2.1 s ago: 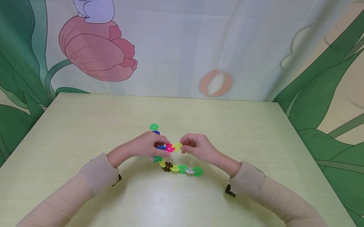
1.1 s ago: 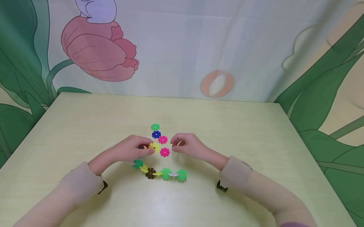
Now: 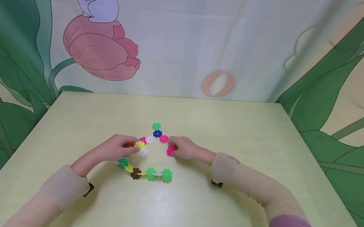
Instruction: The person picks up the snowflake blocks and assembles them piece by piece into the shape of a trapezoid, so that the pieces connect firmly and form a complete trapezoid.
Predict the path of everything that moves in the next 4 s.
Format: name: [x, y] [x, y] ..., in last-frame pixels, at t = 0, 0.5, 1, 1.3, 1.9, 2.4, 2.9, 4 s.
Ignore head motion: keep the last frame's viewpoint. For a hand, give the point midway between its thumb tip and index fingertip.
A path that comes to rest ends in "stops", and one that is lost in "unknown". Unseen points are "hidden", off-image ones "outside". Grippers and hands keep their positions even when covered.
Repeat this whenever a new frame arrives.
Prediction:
multicolored snowflake block chain: [123, 164] [139, 158] [152, 157] [155, 159] [155, 160] [156, 162] [155, 164] [152, 164]
yellow snowflake block: [140, 147] [156, 142] [170, 143] [174, 145] [174, 145] [175, 146] [175, 147] [173, 149]
pink snowflake block: [171, 151] [181, 148] [184, 141] [185, 142] [184, 143] [184, 144] [184, 145] [180, 148]
left hand: [143, 148] [160, 139] [173, 141] [176, 142] [177, 142] [178, 145] [179, 146] [177, 148]
right hand: [171, 149] [182, 144] [184, 139] [185, 140] [184, 141] [184, 143] [184, 144] [181, 146]

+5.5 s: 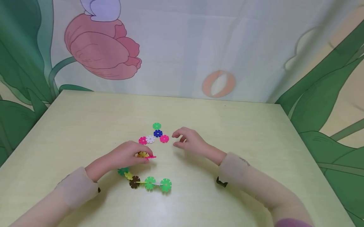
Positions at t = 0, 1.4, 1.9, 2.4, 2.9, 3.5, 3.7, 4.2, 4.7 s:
multicolored snowflake block chain: [123, 171] [125, 167] [140, 165] [145, 166] [147, 166] [147, 165] [146, 166] [145, 166] [117, 168]
yellow snowflake block: [143, 154] [144, 150] [160, 150] [165, 149] [165, 150] [165, 150] [164, 151] [162, 149] [135, 149]
pink snowflake block: [151, 158] [153, 153] [169, 151] [174, 151] [175, 153] [174, 153] [173, 152] hidden hidden
pink snowflake block: [164, 139] [179, 146] [184, 147] [184, 150] [182, 152] [180, 151] [179, 151] [176, 151] [150, 150]
left hand: [154, 157] [156, 152] [170, 151] [175, 152] [175, 152] [176, 153] [175, 151] [176, 150] [153, 150]
right hand: [174, 139] [178, 144] [183, 146] [181, 147] [180, 150] [179, 149] [179, 149] [179, 145] [178, 144]

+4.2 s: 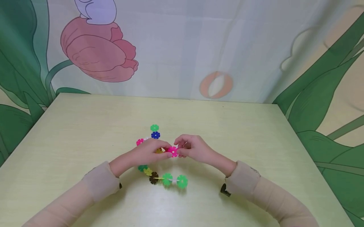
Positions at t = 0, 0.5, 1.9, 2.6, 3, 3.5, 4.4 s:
multicolored snowflake block chain: [143, 168] [114, 170] [88, 170] [108, 168] [128, 165] [135, 164] [136, 172]
yellow snowflake block: [159, 151] [132, 151] [109, 151] [130, 148] [147, 145] [151, 143] [153, 154]
pink snowflake block: [173, 152] [147, 152] [126, 154] [145, 149] [162, 146] [166, 143] [165, 151]
white snowflake block: hidden hidden [146, 155] [169, 154] [172, 145] [176, 143] [174, 150]
left hand: [174, 152] [150, 152] [129, 151] [148, 145] [164, 141] [167, 139] [167, 149]
right hand: [176, 146] [175, 145] [149, 152] [172, 150] [174, 143] [177, 141] [175, 148]

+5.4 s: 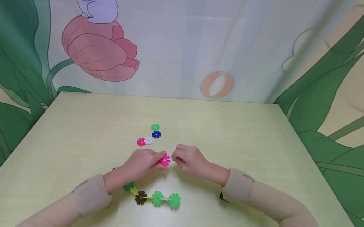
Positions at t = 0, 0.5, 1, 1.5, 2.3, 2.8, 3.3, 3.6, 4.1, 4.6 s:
multicolored snowflake block chain: [129, 186] [122, 188] [93, 185] [84, 187] [94, 181] [117, 174] [125, 173] [125, 173] [127, 176] [127, 179]
pink snowflake block: [149, 156] [144, 160] [117, 156] [110, 155] [124, 153] [145, 149] hidden hidden hidden hidden
pink snowflake block: [165, 160] [151, 157] [124, 153] [117, 153] [131, 151] [150, 147] [158, 149] stops
white snowflake block: [172, 158] [159, 152] [131, 149] [123, 149] [137, 147] [155, 144] [164, 147] [165, 148] [167, 149] [166, 152]
pink snowflake block: [141, 142] [141, 142] [141, 142] [141, 142] [164, 144] [175, 142] [176, 144] [177, 145] [176, 146] [176, 149]
white snowflake block: [148, 141] [148, 141] [148, 141] [146, 140] [162, 145] [175, 149] stops
left hand: [167, 159] [159, 154] [134, 152] [127, 151] [141, 150] [158, 147] [166, 149] [166, 149] [168, 150] [169, 151]
right hand: [174, 155] [169, 148] [151, 140] [143, 140] [166, 142] [175, 138] [176, 139] [176, 140] [176, 141] [175, 144]

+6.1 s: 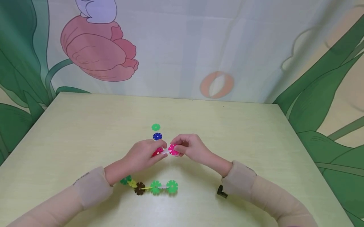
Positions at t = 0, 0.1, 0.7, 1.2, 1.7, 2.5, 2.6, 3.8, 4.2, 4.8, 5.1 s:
multicolored snowflake block chain: [126, 180] [125, 179] [121, 179] [115, 185] [113, 185] [114, 184] [115, 183] [132, 187] [132, 188] [131, 189] [129, 189]
yellow snowflake block: hidden hidden hidden [125, 163] [124, 161] [128, 163] [130, 163] [144, 163] [143, 163] stops
pink snowflake block: [159, 151] [158, 151] [152, 148] [138, 144] [135, 142] [141, 144] [143, 144] [156, 143] [155, 144] hidden hidden
white snowflake block: [166, 151] [165, 152] [157, 147] [143, 142] [140, 140] [146, 142] [148, 142] [160, 141] stops
pink snowflake block: [174, 149] [173, 148] [164, 143] [148, 138] [145, 136] [152, 138] [153, 138] [165, 137] [165, 139] stops
white snowflake block: [175, 149] [175, 149] [175, 149] [175, 149] [175, 149] [179, 148] [179, 147] [175, 139] [175, 139] [174, 141] [173, 142]
left hand: [168, 150] [169, 148] [166, 143] [152, 137] [148, 135] [154, 137] [156, 137] [168, 136] stops
right hand: [173, 145] [173, 142] [172, 137] [175, 142] [176, 146] [180, 144] [180, 143] [177, 137] [176, 138] [175, 141] [175, 141]

